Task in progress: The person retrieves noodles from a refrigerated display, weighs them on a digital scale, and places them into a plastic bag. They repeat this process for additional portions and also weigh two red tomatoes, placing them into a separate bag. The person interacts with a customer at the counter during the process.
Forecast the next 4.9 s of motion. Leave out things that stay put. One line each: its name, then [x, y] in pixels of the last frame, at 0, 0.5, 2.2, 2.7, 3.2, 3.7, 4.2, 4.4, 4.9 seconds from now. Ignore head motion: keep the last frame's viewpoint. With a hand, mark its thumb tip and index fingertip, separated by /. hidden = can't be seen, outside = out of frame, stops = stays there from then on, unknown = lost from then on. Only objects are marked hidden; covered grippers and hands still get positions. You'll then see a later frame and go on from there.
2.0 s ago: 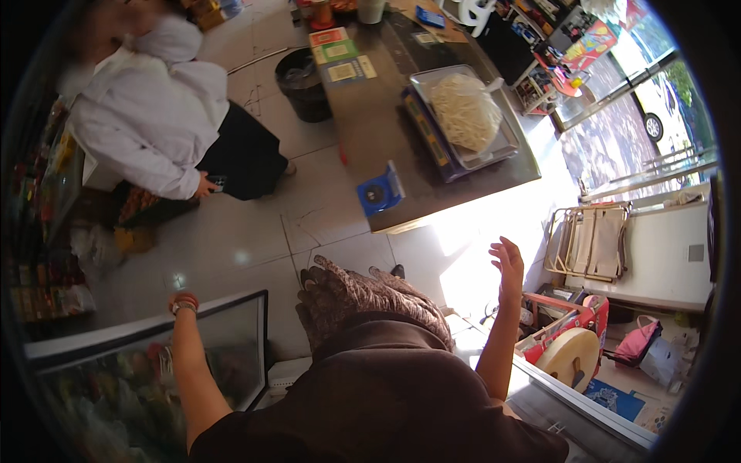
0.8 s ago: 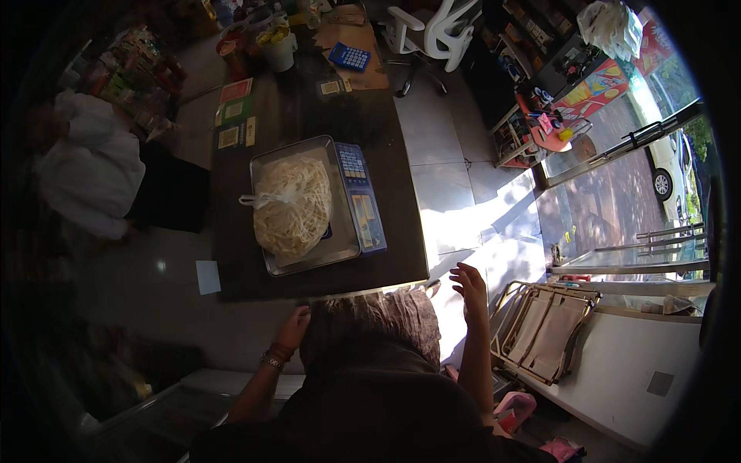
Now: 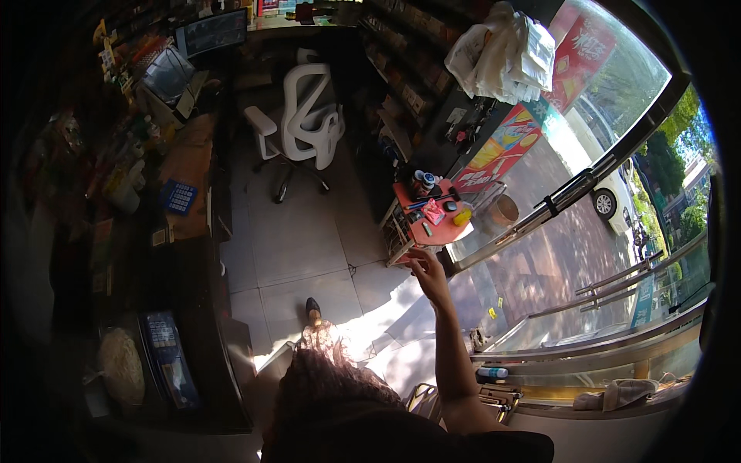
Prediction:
thin translucent plastic bag: hidden hidden hidden hidden hidden [279, 147] [196, 269] [164, 299] [141, 358]
left hand: [270, 415]/[275, 417] [247, 244]/[249, 247] [314, 334]/[317, 335] [294, 306]/[292, 305] [279, 280]/[284, 283] [248, 183]/[244, 187] [179, 310]/[177, 315] [160, 337]/[153, 344] [161, 368]/[160, 374]
right hand: [410, 260]/[409, 250] [505, 126]/[505, 121] unknown

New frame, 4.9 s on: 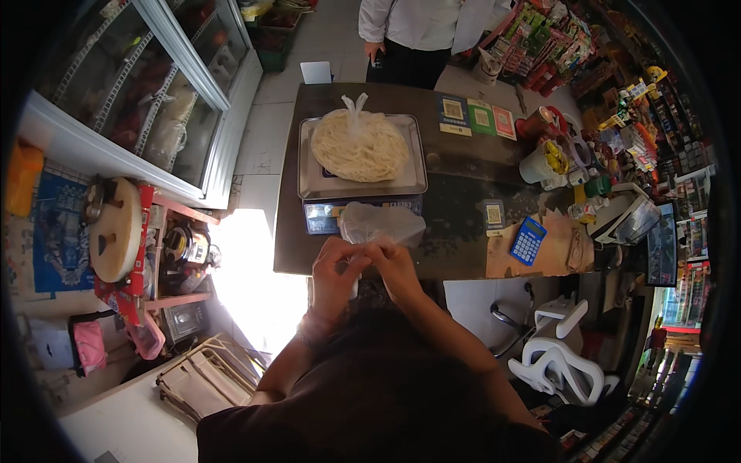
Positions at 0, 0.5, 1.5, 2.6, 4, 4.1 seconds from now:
large clear bag of noodles: [359, 145] [359, 145] [353, 149] [485, 235] [474, 232] [476, 233]
thin translucent plastic bag: [380, 226] [293, 211] [346, 263] [410, 256] [422, 256] [421, 257]
left hand: [367, 260]/[359, 255] [205, 221]/[209, 221] [315, 257]/[322, 257] [459, 242]/[458, 236] [476, 248]/[474, 233] [478, 251]/[475, 237]
right hand: [365, 248]/[360, 251] [378, 161]/[374, 164] [344, 140]/[348, 136] [488, 221]/[484, 228] [496, 226]/[492, 220] [502, 222]/[497, 217]

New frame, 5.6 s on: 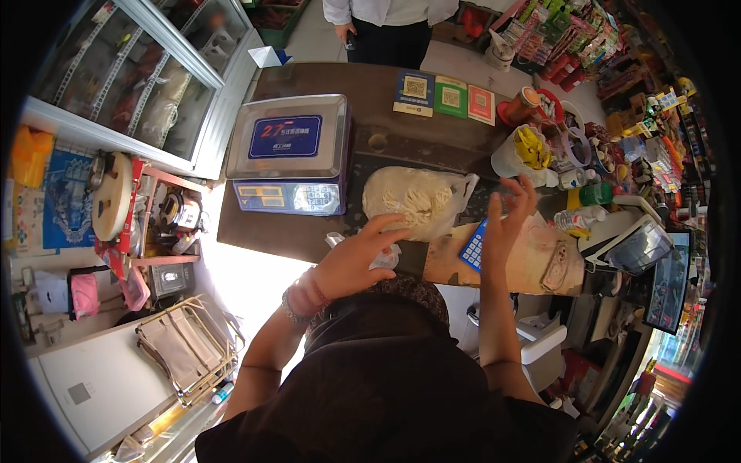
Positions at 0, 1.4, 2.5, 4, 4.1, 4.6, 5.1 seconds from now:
large clear bag of noodles: [412, 201] [397, 202] [396, 221] [391, 217] [394, 215] [391, 220] [394, 225]
thin translucent plastic bag: [373, 252] [434, 226] [490, 249] [410, 229] [406, 229] [443, 250] [564, 228]
handful of pale noodles: hidden hidden [432, 209] [404, 206] [403, 203] [400, 205] [452, 188]
left hand: [397, 273]/[412, 234] [362, 197]/[372, 177] [352, 210]/[359, 183] [350, 207]/[356, 177] [354, 204]/[359, 173] [352, 209]/[358, 181] [350, 211]/[357, 182]
right hand: [496, 194]/[501, 180] [421, 207]/[425, 196] [474, 212]/[471, 201] [420, 223]/[414, 211] [418, 224]/[410, 213] [412, 227]/[409, 211] [466, 262]/[463, 246]

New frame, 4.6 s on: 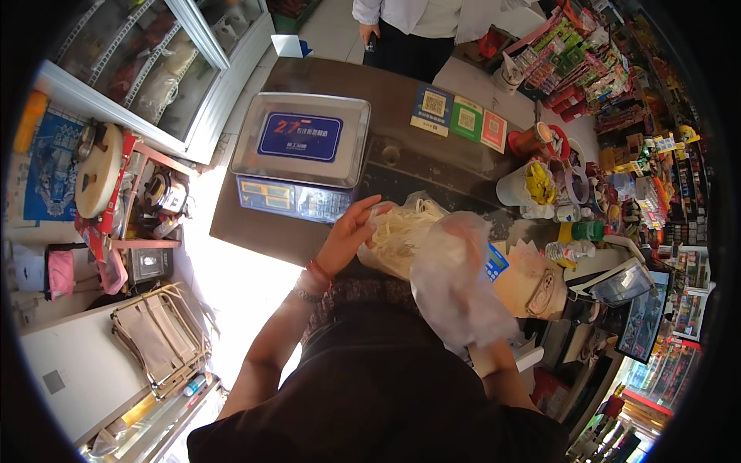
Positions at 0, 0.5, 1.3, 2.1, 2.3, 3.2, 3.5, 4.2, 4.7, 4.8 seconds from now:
thin translucent plastic bag: [460, 278] [578, 271] [419, 237] [438, 227] [475, 216] [383, 178] [328, 166] [319, 138] [306, 117] [307, 109]
handful of pale noodles: [423, 229] [486, 220] [417, 232] [441, 225] [473, 212] [383, 190] [333, 163] [319, 141] [302, 121] [303, 124]
left hand: [373, 227]/[380, 198] [371, 228]/[380, 199] [443, 315]/[468, 305] [441, 256]/[448, 215] [457, 241]/[455, 191] [322, 189]/[337, 179] [304, 192]/[308, 189] [239, 118]/[253, 113] [246, 113]/[263, 107] [223, 122]/[236, 113]
right hand: [431, 252]/[431, 236] [487, 295]/[486, 280] [422, 235]/[424, 223] [451, 235]/[460, 211] [499, 232]/[512, 207] [412, 214]/[401, 194] [341, 186]/[342, 183] [362, 124]/[368, 118] [369, 155]/[371, 144] [397, 197]/[399, 187]

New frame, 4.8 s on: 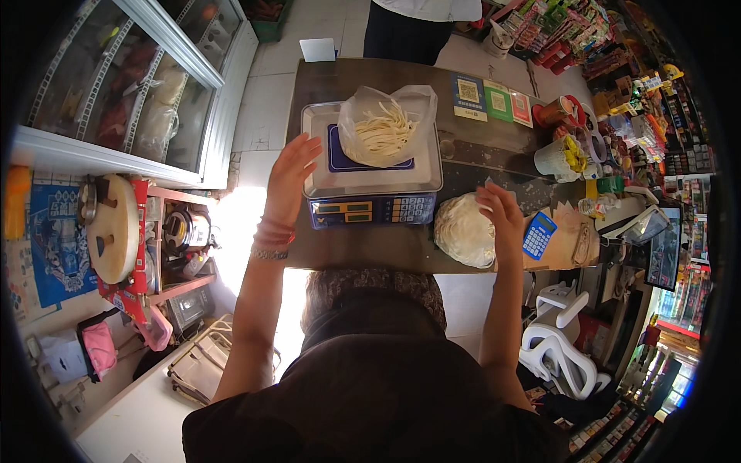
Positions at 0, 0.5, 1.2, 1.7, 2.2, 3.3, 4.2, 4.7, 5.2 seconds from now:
large clear bag of noodles: [467, 229] [474, 226] [471, 229] [485, 231] [478, 230] stops
handful of pale noodles: hidden hidden [473, 223] [504, 228] [595, 242] [430, 42] [398, 140] stops
left hand: [301, 148]/[308, 134] [435, 254]/[440, 243] [476, 225]/[481, 231] [466, 228]/[473, 229] [450, 220]/[451, 209] [342, 131]/[334, 103] [315, 140]/[298, 111] [378, 202]/[373, 167] [385, 208]/[380, 171]
right hand: [496, 197]/[489, 186] [471, 228]/[473, 219] [490, 219]/[488, 203] [510, 238]/[510, 218] [637, 247]/[629, 221] outside [457, 152]/[450, 129] [482, 238]/[481, 219] [475, 246]/[475, 229]

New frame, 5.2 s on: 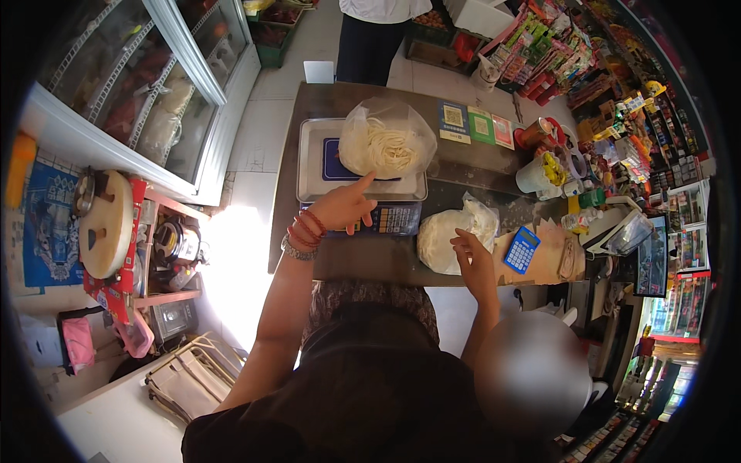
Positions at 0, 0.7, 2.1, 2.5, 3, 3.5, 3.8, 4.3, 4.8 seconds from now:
few noodle strands: hidden hidden [535, 59] [551, 207] [505, 229] hidden hidden hidden hidden
left hand: [373, 205]/[369, 174] [372, 180]/[370, 156] [388, 222]/[391, 198] [423, 292]/[429, 277] [426, 306]/[428, 289] [417, 278]/[423, 258] [413, 278]/[418, 259] [407, 263]/[409, 245] [408, 272]/[412, 251]
right hand: [459, 246]/[458, 231] [403, 163]/[399, 151] [632, 78]/[623, 58] [583, 199]/[579, 197] [522, 225]/[520, 226] [440, 206]/[438, 197] [394, 162]/[389, 149] [399, 163]/[397, 144] [479, 123]/[494, 87]

